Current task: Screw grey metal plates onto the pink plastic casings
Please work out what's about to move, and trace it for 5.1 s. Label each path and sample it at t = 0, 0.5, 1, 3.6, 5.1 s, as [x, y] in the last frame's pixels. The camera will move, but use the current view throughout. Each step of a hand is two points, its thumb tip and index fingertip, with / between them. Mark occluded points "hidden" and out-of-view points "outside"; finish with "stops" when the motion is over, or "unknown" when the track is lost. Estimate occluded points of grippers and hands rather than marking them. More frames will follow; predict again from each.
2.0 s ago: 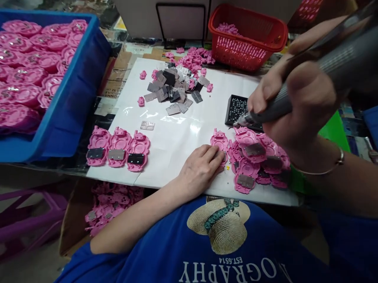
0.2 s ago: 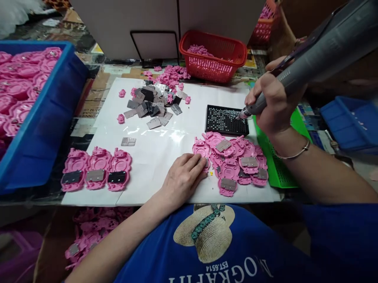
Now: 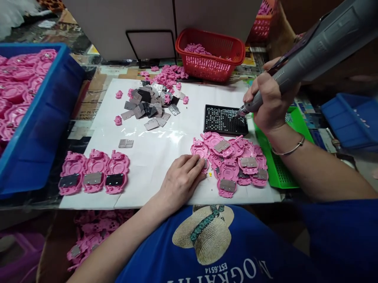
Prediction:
grey electric screwdriver: [308, 60] [303, 62] hidden [296, 71] [291, 66]
pink casing with black plate: [117, 173] [117, 173] [117, 173] [123, 173] [196, 160]
left hand: [205, 173]/[207, 161] [205, 174]/[206, 162] [206, 174]/[206, 162] [136, 187]/[138, 172] [208, 179]/[206, 164]

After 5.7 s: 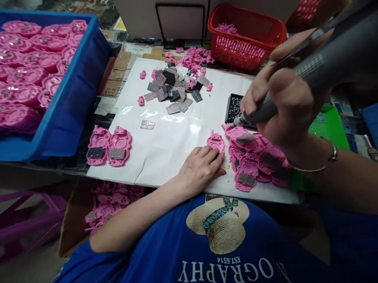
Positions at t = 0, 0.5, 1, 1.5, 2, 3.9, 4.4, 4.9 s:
grey electric screwdriver: [313, 71] [267, 93] [286, 72] outside [376, 37] hidden hidden hidden
pink casing with grey plate: [119, 147] [119, 147] [119, 147] [119, 147] [119, 147] [119, 147] [119, 147] [134, 146]
left hand: [226, 170]/[225, 154] [226, 169]/[224, 155] [226, 169]/[224, 155] [225, 169]/[224, 155] [226, 169]/[226, 155] [227, 171]/[225, 155] [192, 172]/[192, 154] [146, 160]/[146, 148]
right hand: [278, 70]/[285, 52] [226, 108]/[231, 90] [216, 113]/[222, 99] [320, 51]/[334, 46] [298, 61]/[306, 55] unknown

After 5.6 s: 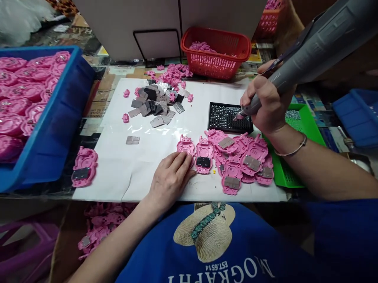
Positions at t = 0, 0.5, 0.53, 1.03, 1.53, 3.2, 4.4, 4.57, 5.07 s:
grey electric screwdriver: [307, 61] [299, 68] [301, 66] [275, 90] [268, 124] hidden [271, 123] [270, 123] [266, 122]
left hand: [194, 170]/[193, 157] [188, 169]/[191, 157] [188, 167]/[191, 155] [195, 156]/[196, 150] [191, 172]/[190, 171] [196, 166]/[192, 167] [191, 166]/[194, 165] [192, 168]/[195, 166] [190, 167]/[191, 165]
right hand: [254, 80]/[261, 72] [282, 52]/[284, 57] [287, 45]/[284, 55] unknown

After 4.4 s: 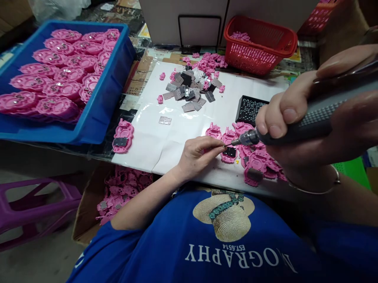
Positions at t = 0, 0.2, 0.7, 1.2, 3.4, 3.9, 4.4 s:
grey electric screwdriver: [319, 118] [318, 118] [317, 116] [315, 114] hidden hidden [368, 136]
left hand: [226, 149]/[227, 149] [226, 151]/[228, 149] [224, 150]/[224, 148] [217, 151]/[216, 150] [218, 153]/[217, 153] stops

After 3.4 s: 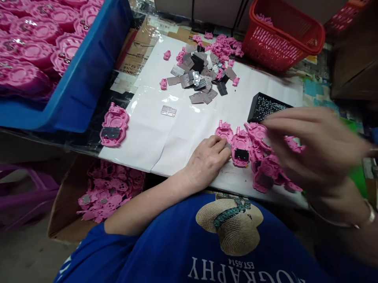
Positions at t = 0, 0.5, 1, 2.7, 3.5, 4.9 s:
grey electric screwdriver: hidden hidden outside outside hidden [305, 80]
right hand: [250, 134]/[244, 126] [224, 128]/[225, 129] [224, 127]/[225, 127] unknown

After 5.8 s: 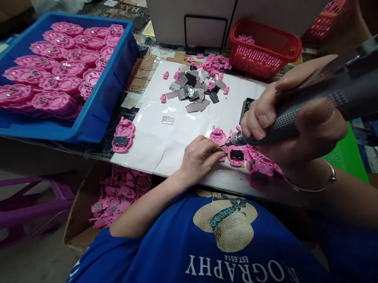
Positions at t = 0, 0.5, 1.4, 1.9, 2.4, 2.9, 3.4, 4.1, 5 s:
grey electric screwdriver: [316, 106] [314, 110] [288, 88] [311, 86] [336, 83] [363, 67] outside [375, 63] [307, 76]
pink casing with grey plate: [218, 143] [218, 143] [219, 143] [217, 141] [237, 150] stops
pink casing with dark grey plate: [123, 135] [123, 135] [123, 135] [123, 135] [123, 135] [128, 136] [207, 140] [224, 141] [219, 143]
left hand: [226, 151]/[222, 153] [229, 151]/[222, 152] [227, 159]/[223, 151] [226, 161]/[224, 146] [209, 156]/[209, 141] [141, 150]/[146, 140] [205, 157]/[215, 150] [221, 163]/[233, 155] [221, 161]/[222, 149]

